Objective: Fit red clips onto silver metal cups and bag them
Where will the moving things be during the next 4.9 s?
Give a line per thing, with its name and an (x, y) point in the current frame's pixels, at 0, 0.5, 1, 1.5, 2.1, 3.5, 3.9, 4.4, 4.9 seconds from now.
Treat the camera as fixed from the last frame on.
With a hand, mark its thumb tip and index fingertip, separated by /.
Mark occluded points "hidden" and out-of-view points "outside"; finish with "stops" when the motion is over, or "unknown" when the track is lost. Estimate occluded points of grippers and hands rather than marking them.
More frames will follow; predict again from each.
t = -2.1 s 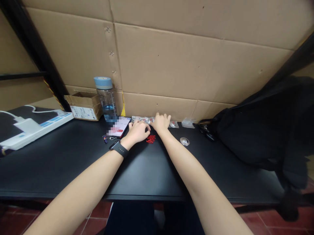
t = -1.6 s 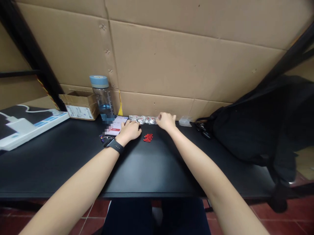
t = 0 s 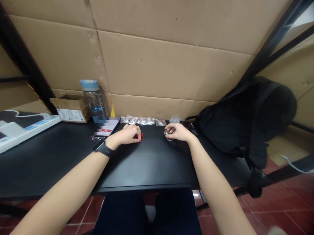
silver metal cup: (167, 133) (161, 131) (156, 128) (154, 127) (153, 127) (155, 127) (161, 125) (164, 124) (164, 126)
small red clip: hidden (145, 131) (147, 129) (148, 127) (149, 128) (149, 131) (156, 147) (153, 149) (157, 150)
left hand: (139, 140)/(139, 141) (144, 130)/(144, 133) (147, 129)/(147, 128) (150, 128)/(150, 128) (151, 128)/(151, 127) (151, 132)/(151, 132) (147, 138)/(151, 139) (154, 142)/(156, 146) (156, 149)/(155, 149)
right hand: (167, 138)/(165, 131) (162, 137)/(160, 129) (156, 135)/(154, 126) (153, 135)/(153, 123) (153, 135)/(154, 123) (156, 133)/(157, 122) (160, 130)/(162, 120) (162, 131)/(162, 120) (162, 133)/(161, 122)

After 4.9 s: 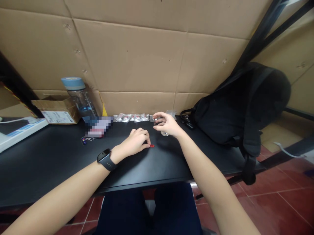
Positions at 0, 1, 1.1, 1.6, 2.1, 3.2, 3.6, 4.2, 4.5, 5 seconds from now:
silver metal cup: (156, 121) (147, 124) (146, 124) (145, 123) (143, 122) (145, 130) (149, 139) stops
small red clip: (152, 146) (145, 123) (146, 123) (146, 123) (142, 122) (146, 128) (150, 137) (150, 139) stops
left hand: (150, 145)/(149, 146) (144, 123)/(144, 124) (144, 123)/(144, 124) (143, 125)/(144, 126) (142, 124)/(142, 124) (146, 133)/(148, 127) (135, 125)/(137, 123) (135, 136)/(135, 136) (135, 137)/(135, 137) (138, 136)/(137, 138)
right hand: (154, 128)/(153, 117) (148, 132)/(147, 118) (149, 131)/(148, 118) (146, 132)/(147, 118) (144, 129)/(149, 120) (148, 126)/(148, 128) (150, 133)/(151, 135) (165, 136)/(161, 129) stops

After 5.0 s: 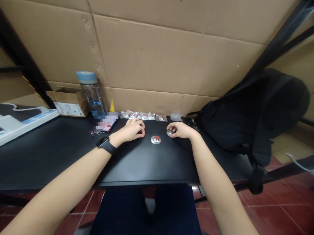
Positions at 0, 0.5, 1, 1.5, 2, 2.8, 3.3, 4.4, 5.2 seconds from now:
silver metal cup: (170, 133) (165, 128) (157, 122) (154, 121) (152, 122) (151, 122) (152, 123) (150, 128) (147, 138)
small red clip: (144, 135) (147, 127) (150, 125) (151, 120) (151, 121) (150, 122) (151, 122) (153, 127) (147, 135)
left hand: (145, 135)/(143, 136) (148, 127)/(146, 128) (150, 125)/(150, 125) (151, 120)/(150, 121) (150, 121)/(150, 122) (151, 122)/(150, 123) (151, 122)/(151, 123) (152, 130)/(153, 126) (149, 135)/(146, 135)
right hand: (172, 137)/(167, 131) (166, 133)/(164, 127) (156, 129)/(157, 120) (153, 128)/(156, 117) (151, 129)/(154, 117) (153, 124)/(153, 124) (153, 123)/(154, 127) (154, 127)/(155, 129) (180, 123)/(178, 123)

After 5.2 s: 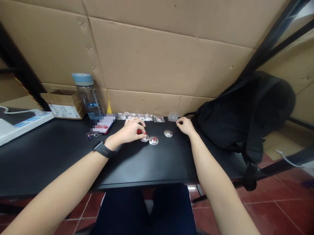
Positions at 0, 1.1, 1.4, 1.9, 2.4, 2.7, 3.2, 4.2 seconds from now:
silver metal cup: (154, 140) (154, 140) (154, 140) (154, 140) (154, 140) (154, 140) (154, 140) (150, 123)
silver metal cup: (145, 138) (141, 143) (141, 143) (142, 143) (141, 143) (142, 143) (141, 143) (147, 124)
small clear plastic bag: (173, 117) (170, 116) (157, 117) (165, 121) (174, 116) (174, 119) (163, 116) (147, 122)
left hand: (147, 135)/(144, 136) (144, 139)/(141, 140) (144, 140)/(141, 140) (144, 141)/(141, 140) (144, 141)/(141, 141) (144, 141)/(141, 142) (143, 141)/(141, 141) (144, 123)/(144, 127)
right hand: (177, 123)/(175, 124) (174, 120)/(171, 117) (162, 124)/(158, 121) (171, 120)/(168, 118) (177, 122)/(177, 123) (179, 121)/(178, 122) (167, 118)/(165, 119) (153, 125)/(154, 126)

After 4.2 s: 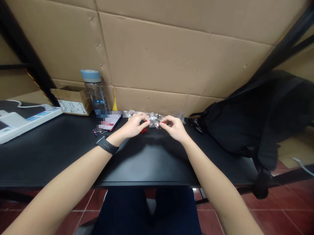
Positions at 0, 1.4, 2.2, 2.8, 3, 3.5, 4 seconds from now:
silver metal cup: (156, 123) (176, 116) (171, 134) (165, 135) (165, 136) (163, 135) (161, 131)
silver metal cup: (153, 123) (175, 116) (171, 134) (165, 135) (165, 136) (163, 135) (161, 131)
small clear plastic bag: (154, 121) (156, 124) (159, 129) (160, 130) (160, 130) (161, 133) (161, 134)
left hand: (150, 122)/(149, 126) (157, 132)/(158, 121) (159, 147)/(164, 142) (157, 149)/(163, 144) (157, 149)/(164, 144) (157, 149)/(164, 144) (152, 138)/(159, 133)
right hand: (159, 124)/(160, 125) (169, 119)/(173, 113) (167, 142)/(170, 138) (164, 142)/(168, 137) (169, 142)/(168, 136) (163, 132)/(163, 126) (169, 130)/(165, 127)

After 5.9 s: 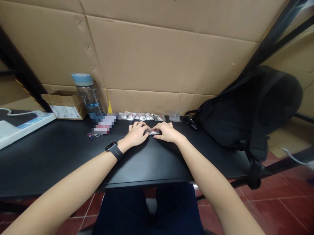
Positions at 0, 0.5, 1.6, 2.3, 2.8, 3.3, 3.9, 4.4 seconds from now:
silver metal cup: (154, 132) (153, 130) (158, 113) (160, 116) stops
silver metal cup: (154, 132) (153, 130) (158, 113) hidden hidden hidden hidden hidden
small clear plastic bag: (154, 132) (153, 130) (157, 114) (160, 116) stops
left hand: (149, 132)/(150, 131) (148, 130)/(147, 131) (142, 129)/(143, 129) (137, 127)/(140, 129) (137, 125)/(137, 128) (136, 125)/(140, 128) (134, 126)/(136, 128) (134, 127)/(133, 129)
right hand: (154, 136)/(152, 131) (158, 131)/(154, 121) (162, 116)/(163, 111) (134, 168)/(140, 165) unknown

